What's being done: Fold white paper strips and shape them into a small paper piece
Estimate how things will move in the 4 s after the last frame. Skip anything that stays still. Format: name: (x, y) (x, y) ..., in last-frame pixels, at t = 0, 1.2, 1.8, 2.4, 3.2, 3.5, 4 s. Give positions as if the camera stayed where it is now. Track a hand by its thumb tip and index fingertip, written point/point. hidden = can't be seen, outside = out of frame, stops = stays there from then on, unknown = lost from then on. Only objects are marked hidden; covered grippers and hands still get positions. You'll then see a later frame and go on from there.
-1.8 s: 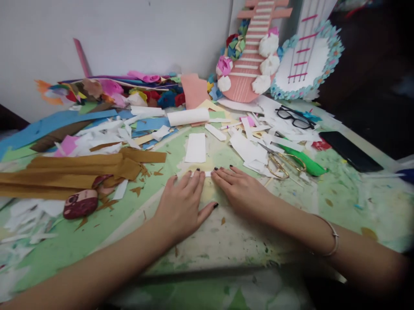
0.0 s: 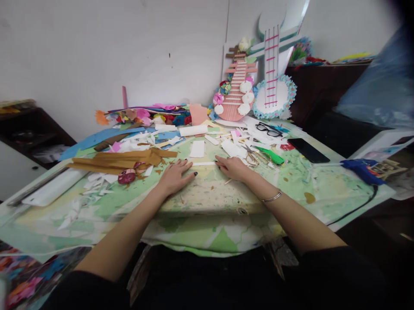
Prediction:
narrow folded white paper strip: (203, 164) (203, 163) (205, 162) (206, 161) (213, 139) stops
left hand: (195, 173)/(192, 163) (189, 171)/(186, 163) (196, 165)/(195, 160) (199, 160)/(201, 160) (198, 145)/(192, 142) (196, 149)/(192, 144) (197, 154)/(194, 150)
right hand: (220, 165)/(216, 159) (224, 172)/(225, 163) (216, 164)/(214, 156) (215, 158)/(213, 159) (218, 135)/(217, 137) (218, 137)/(216, 134) (208, 159)/(203, 161)

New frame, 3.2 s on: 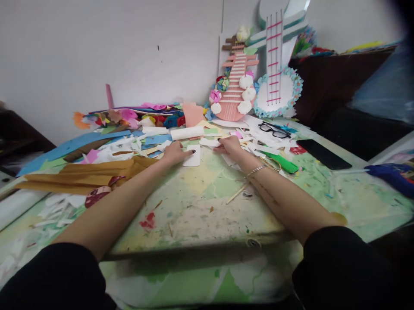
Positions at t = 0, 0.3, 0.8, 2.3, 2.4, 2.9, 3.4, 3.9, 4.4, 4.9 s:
small white paper rectangle: (193, 155) (192, 154) (195, 166) (200, 172) stops
left hand: (193, 151)/(185, 147) (191, 156)/(186, 150) (191, 164)/(187, 158) (199, 184)/(202, 186) (199, 185)/(202, 188) (201, 185)/(203, 188) (203, 183)/(201, 182) (199, 192)/(206, 189) (193, 197)/(204, 192) (195, 200)/(203, 192)
right hand: (217, 139)/(215, 141) (216, 141)/(214, 137) (204, 170)/(198, 172) (212, 181)/(207, 185) (213, 181)/(207, 186) (213, 182)/(207, 188) (212, 182)/(205, 180) (211, 182)/(204, 176) stops

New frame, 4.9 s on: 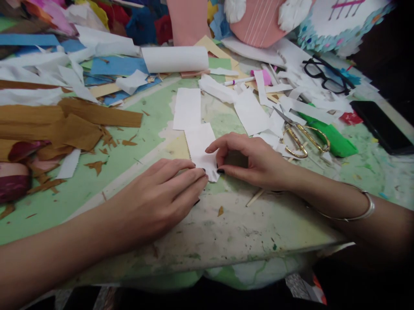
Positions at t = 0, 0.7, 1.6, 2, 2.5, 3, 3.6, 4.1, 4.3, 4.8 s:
right hand: (223, 166)/(211, 157) (226, 167)/(214, 166) (230, 178)/(217, 184) (226, 172)/(222, 175) (222, 169)/(218, 171) stops

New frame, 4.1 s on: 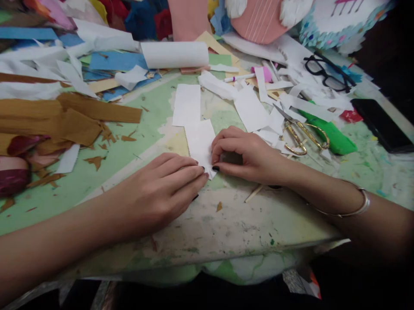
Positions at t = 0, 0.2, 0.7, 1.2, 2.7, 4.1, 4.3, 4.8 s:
left hand: (194, 194)/(212, 181) (194, 193)/(212, 181) (196, 193)/(213, 182) (196, 198)/(214, 181) (215, 247)/(214, 182) (214, 243)/(215, 180) stops
right hand: (218, 164)/(217, 166) (218, 164)/(217, 166) (218, 164)/(216, 165) (218, 164)/(216, 165) (211, 165)/(214, 159) (209, 165)/(215, 158) (217, 162)/(217, 155) (219, 143)/(218, 136)

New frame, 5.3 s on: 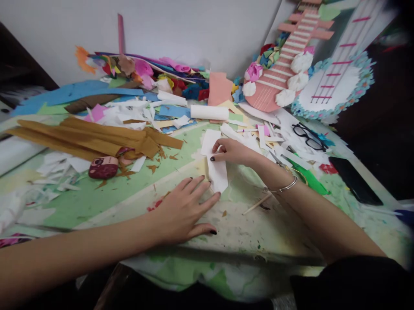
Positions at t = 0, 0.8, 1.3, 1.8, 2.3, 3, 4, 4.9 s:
small white paper rectangle: (217, 172) (221, 150) (215, 166) stops
left hand: (217, 230)/(219, 196) (213, 171)/(209, 163) (208, 171)/(212, 175) (211, 182)/(215, 188) (211, 183)/(214, 188) (212, 181)/(215, 180) (211, 182)/(208, 182) (212, 186)/(212, 188)
right hand: (213, 159)/(214, 153) (236, 155)/(229, 149) (227, 177)/(220, 177) (227, 181)/(220, 184) (225, 185)/(221, 188) (221, 184)/(220, 184) (222, 184)/(220, 182) (223, 183)/(215, 186)

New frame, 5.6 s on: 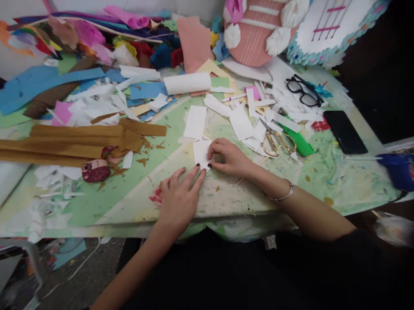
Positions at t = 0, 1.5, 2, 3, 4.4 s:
small white paper rectangle: (202, 153) (204, 153) (202, 152) (202, 153) (208, 144)
left hand: (195, 187)/(205, 171) (198, 188)/(208, 171) (197, 188)/(208, 173) (197, 188)/(203, 170) (197, 139)/(200, 141)
right hand: (213, 163)/(210, 160) (215, 157)/(218, 156) (205, 166)/(203, 166) (205, 168)/(209, 168) (217, 151)/(215, 154)

